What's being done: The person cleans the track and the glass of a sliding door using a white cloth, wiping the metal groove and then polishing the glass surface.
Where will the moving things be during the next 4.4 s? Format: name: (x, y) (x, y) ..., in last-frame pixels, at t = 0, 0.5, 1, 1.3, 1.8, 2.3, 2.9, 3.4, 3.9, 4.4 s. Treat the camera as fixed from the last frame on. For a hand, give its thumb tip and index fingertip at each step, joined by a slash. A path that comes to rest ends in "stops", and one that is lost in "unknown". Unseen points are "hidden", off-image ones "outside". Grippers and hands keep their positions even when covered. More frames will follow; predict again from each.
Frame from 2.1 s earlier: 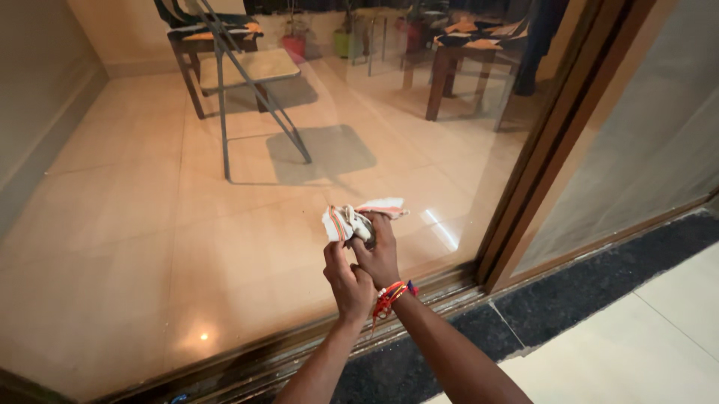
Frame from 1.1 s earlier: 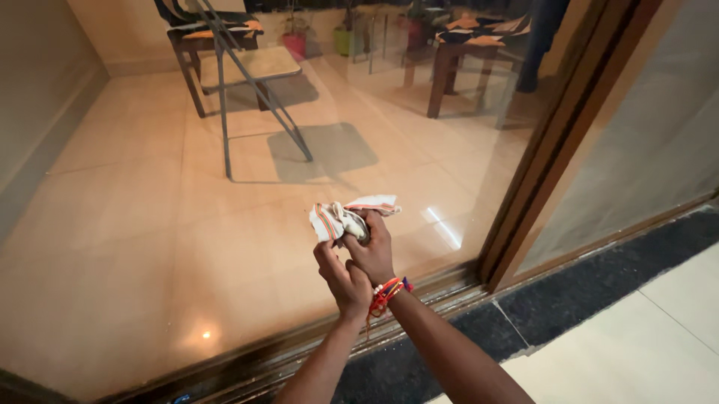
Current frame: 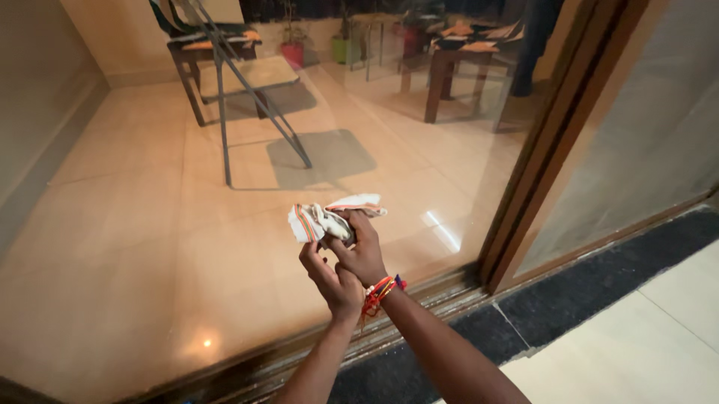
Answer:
white cloth with orange stripes: (329, 220) (334, 231) (327, 218) (321, 230) (329, 236) (306, 224) (300, 242) (305, 245) (320, 221) (348, 230)
left hand: (336, 262)/(319, 237) (343, 265)/(322, 248) (332, 261)/(315, 234) (328, 264)/(309, 244) (331, 272)/(318, 253) (318, 258)/(294, 240) (314, 269)/(290, 259) (318, 273)/(293, 262) (326, 262)/(307, 238) (344, 272)/(333, 241)
right hand: (328, 237)/(331, 216) (332, 246)/(335, 225) (331, 234)/(331, 217) (322, 244)/(324, 223) (329, 252)/(331, 233) (307, 242)/(311, 219) (302, 262)/(300, 235) (301, 264)/(304, 238) (322, 241)/(324, 218) (346, 248)/(350, 225)

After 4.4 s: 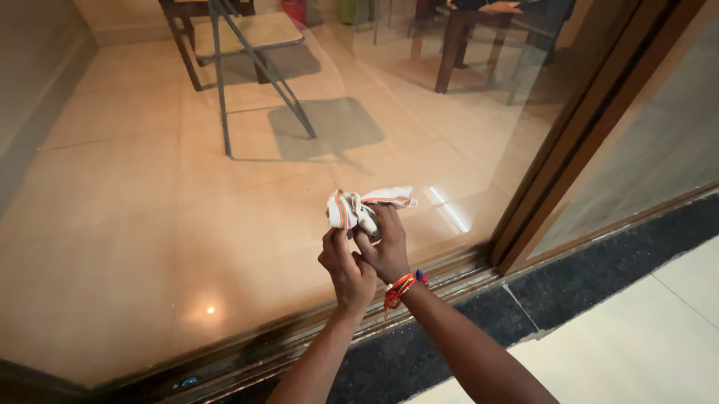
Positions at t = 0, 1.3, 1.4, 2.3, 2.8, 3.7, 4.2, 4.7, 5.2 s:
white cloth with orange stripes: (362, 210) (393, 216) (392, 218) (362, 216) (406, 209) (409, 220) (400, 219) (397, 213) (398, 208)
left hand: (357, 253)/(345, 222) (377, 258)/(375, 227) (376, 259)/(375, 230) (361, 253)/(345, 230) (398, 251)/(392, 221) (400, 261)/(393, 233) (398, 259)/(387, 233) (397, 252)/(387, 224) (396, 249)/(387, 219)
right hand: (360, 229)/(364, 204) (385, 232)/(392, 212) (384, 234)/(391, 215) (364, 234)/(366, 213) (405, 223)/(413, 206) (405, 235)/(413, 217) (399, 235)/(405, 216) (397, 227)/(407, 209) (399, 222)/(416, 201)

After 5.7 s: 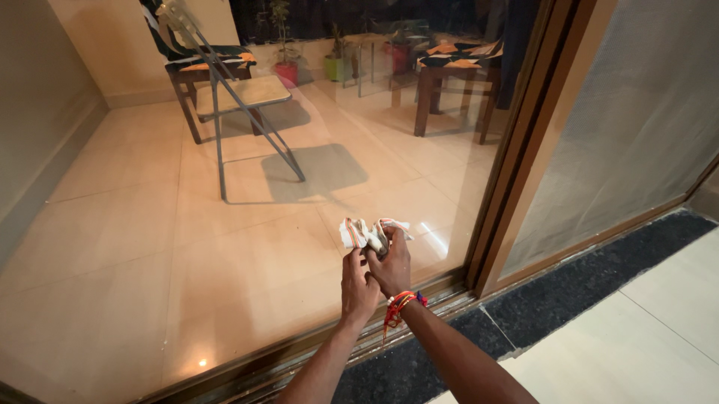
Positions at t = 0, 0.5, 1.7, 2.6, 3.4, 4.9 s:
white cloth with orange stripes: (370, 233) (369, 225) (369, 211) (426, 75) (376, 87) (304, 13)
left hand: (372, 271)/(361, 245) (367, 264)/(359, 235) (363, 262)/(353, 222) (376, 138)/(381, 92) (353, 98)/(350, 47) (354, 112)/(344, 72)
right hand: (370, 247)/(385, 228) (371, 236)/(383, 215) (363, 233)/(370, 208) (408, 109)/(416, 82) (376, 107)/(389, 84) (329, 22)/(332, 16)

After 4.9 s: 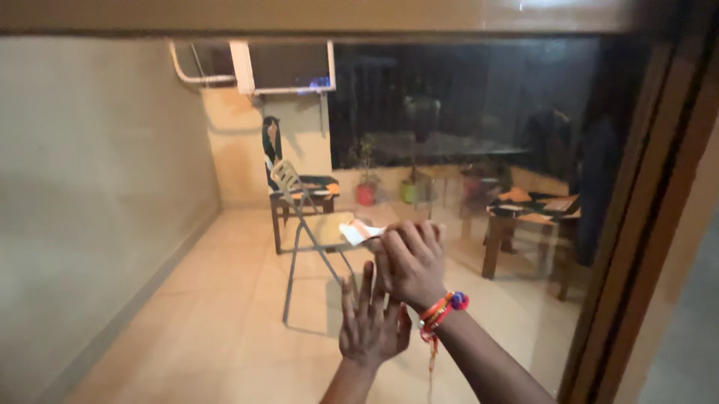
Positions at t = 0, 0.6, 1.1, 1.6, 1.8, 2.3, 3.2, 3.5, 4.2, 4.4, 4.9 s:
white cloth with orange stripes: (366, 235) (372, 234) (384, 244) (367, 155) (377, 176) (381, 256) (476, 227) (577, 122) (581, 136) (495, 176) (464, 154)
left hand: (403, 306)/(398, 272) (357, 274)/(357, 236) (360, 270)/(365, 234) (354, 272)/(352, 234) (351, 267)/(354, 234) (358, 258)/(359, 210) (454, 254)/(461, 203) (459, 253)/(466, 205) (461, 254)/(469, 208) (461, 254)/(468, 207) (449, 247)/(444, 220)
right hand: (386, 243)/(390, 238) (386, 245)/(391, 241) (386, 268)/(385, 258) (382, 175)/(384, 169) (377, 196)/(383, 191) (386, 268)/(391, 264) (475, 246)/(485, 242) (563, 144)/(570, 142) (562, 152)/(569, 151) (495, 197)/(500, 188) (460, 172)/(469, 173)

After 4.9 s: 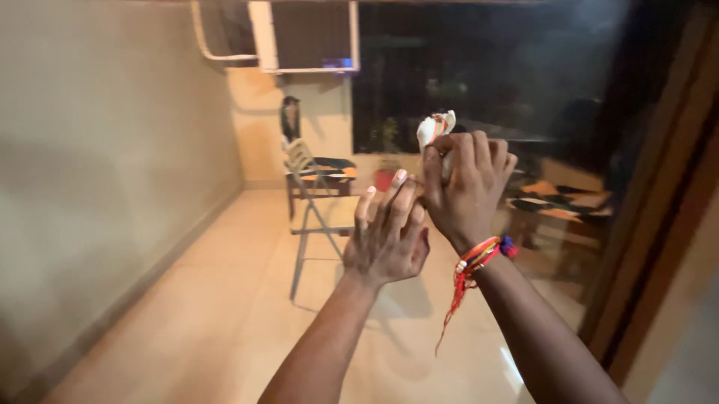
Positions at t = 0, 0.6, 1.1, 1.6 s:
white cloth with orange stripes: (436, 130) (430, 133) (328, 145) (251, 163)
left hand: (423, 229)/(419, 201) (385, 240)/(396, 197) (185, 232)/(192, 189) (130, 263)/(145, 230)
right hand: (431, 149)/(440, 150) (428, 150)/(438, 150) (324, 173)/(332, 165) (246, 187)/(255, 182)

